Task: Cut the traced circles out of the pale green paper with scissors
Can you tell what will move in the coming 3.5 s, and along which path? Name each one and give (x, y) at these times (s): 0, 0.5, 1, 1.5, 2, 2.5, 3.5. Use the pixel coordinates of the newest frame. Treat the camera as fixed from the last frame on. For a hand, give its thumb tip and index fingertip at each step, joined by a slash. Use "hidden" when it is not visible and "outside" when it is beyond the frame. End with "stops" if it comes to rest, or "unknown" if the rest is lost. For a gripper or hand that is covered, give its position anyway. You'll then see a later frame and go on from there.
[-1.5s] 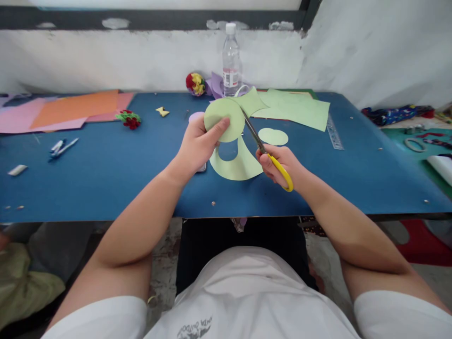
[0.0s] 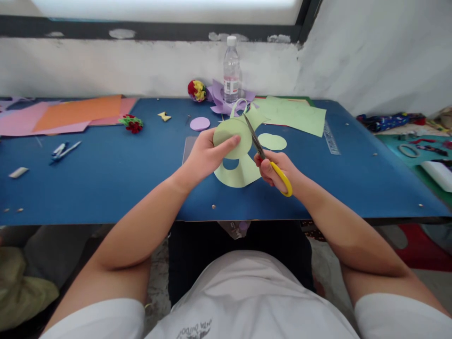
left hand: (247, 137)/(243, 138) (246, 137)/(242, 139) (243, 134)/(239, 139) (244, 132)/(241, 134) (240, 131)/(235, 137) (242, 129)/(235, 131) (244, 132)/(240, 133)

